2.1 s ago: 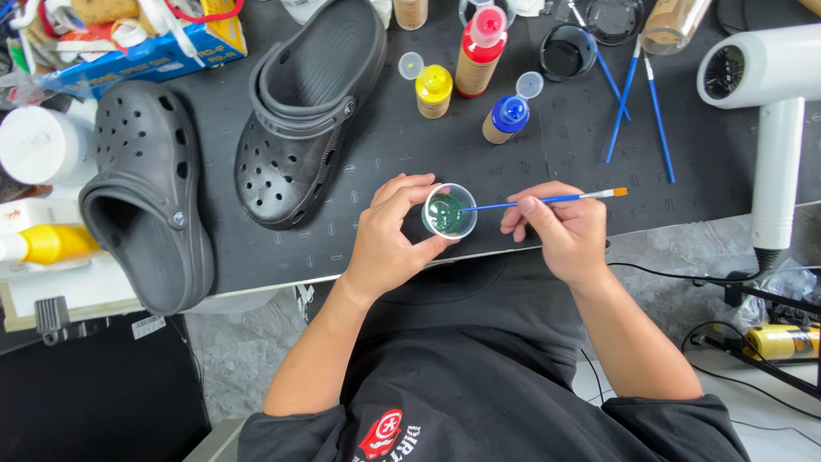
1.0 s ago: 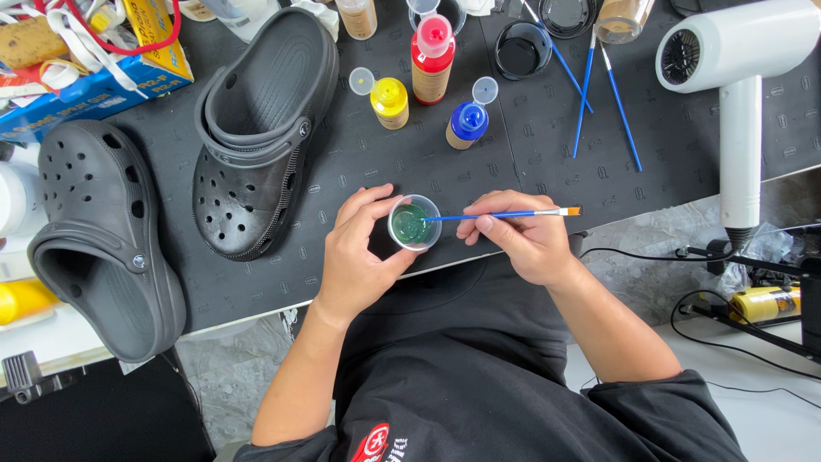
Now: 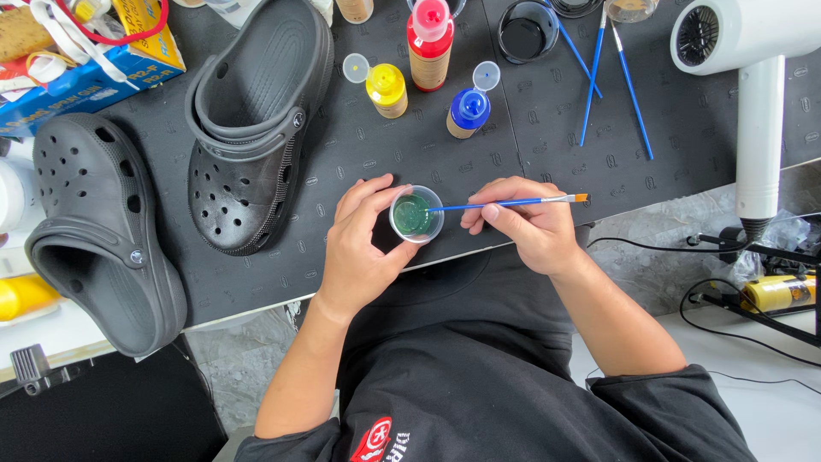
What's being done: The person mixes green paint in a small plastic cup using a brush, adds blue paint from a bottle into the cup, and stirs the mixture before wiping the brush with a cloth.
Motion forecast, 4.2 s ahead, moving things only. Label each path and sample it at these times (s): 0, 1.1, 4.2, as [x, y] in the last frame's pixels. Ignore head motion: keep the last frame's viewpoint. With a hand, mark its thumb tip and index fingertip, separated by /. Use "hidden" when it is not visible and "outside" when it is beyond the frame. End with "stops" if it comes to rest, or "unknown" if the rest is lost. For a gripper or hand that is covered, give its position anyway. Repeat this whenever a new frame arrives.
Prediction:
left hand: [423, 238]/[404, 191] [419, 250]/[394, 209] unknown

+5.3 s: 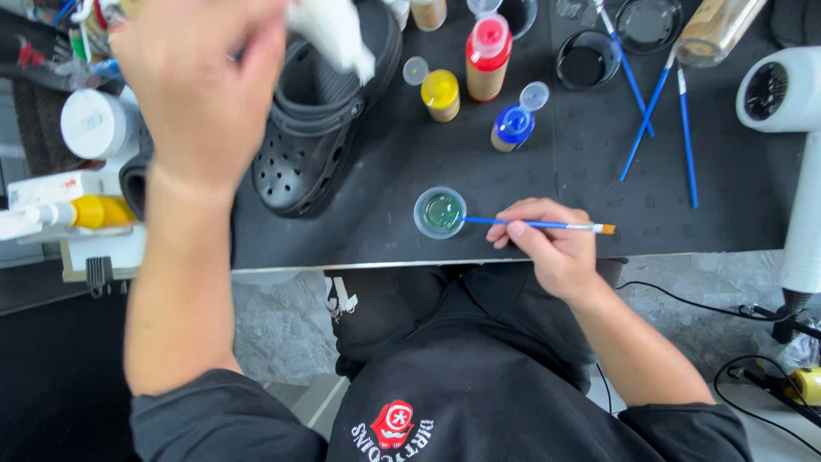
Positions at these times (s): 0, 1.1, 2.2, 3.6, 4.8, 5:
blue paintbrush with orange bristles: [536, 225] [521, 308] [551, 312] [607, 259] [646, 234] [645, 198]
white tissue: [331, 31] [425, 321] [428, 310] [385, 281] [378, 261] [376, 246]
left hand: [273, 36]/[278, 19] [440, 321]/[440, 270] [434, 303]/[422, 269] [386, 276]/[386, 272] [380, 266]/[377, 267] [378, 247]/[371, 247]
right hand: [515, 224]/[504, 221] [523, 312]/[505, 301] [549, 314]/[531, 306] [609, 247]/[584, 259] [644, 222]/[618, 228] [646, 189]/[620, 198]

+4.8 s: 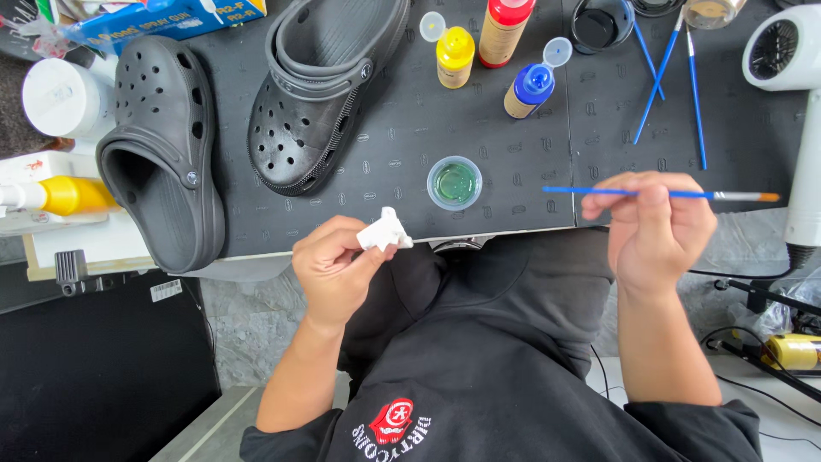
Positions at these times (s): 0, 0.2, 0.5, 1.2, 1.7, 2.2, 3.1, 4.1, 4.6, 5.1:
blue paintbrush with orange bristles: [661, 194] [655, 163] [654, 144] [632, 142] [638, 146] [631, 151] [613, 150] [608, 152] outside outside
white tissue: [385, 232] [384, 213] [390, 188] [355, 202] [175, 105] [207, 73] [262, 18] [242, 35] stops
left hand: [385, 241]/[382, 241] [383, 220]/[376, 220] [384, 193]/[389, 180] [343, 204]/[352, 198] [177, 122]/[156, 103] outside [248, 31]/[240, 2] [461, 234]/[437, 153] [456, 213]/[433, 149] [456, 209]/[434, 148]
right hand: [659, 182]/[630, 191] [656, 152]/[628, 165] [655, 128]/[626, 146] [620, 124]/[609, 148] [634, 131]/[616, 164] [631, 135]/[610, 161] [583, 146]/[594, 159] [591, 155]/[598, 136] [702, 14]/outside unknown

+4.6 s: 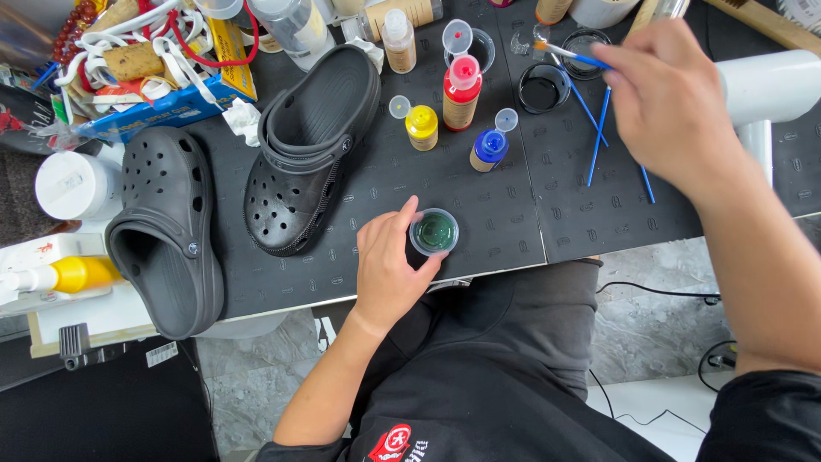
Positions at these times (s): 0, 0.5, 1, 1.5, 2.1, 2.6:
blue paintbrush with orange bristles: [603, 65] [529, 47] [474, 34] [489, 19] [489, 12] [489, 12]
left hand: [440, 255]/[413, 201] [440, 251]/[414, 200] [441, 249]/[416, 198] [439, 250]/[412, 198] [426, 183]/[383, 125] [414, 174]/[382, 125]

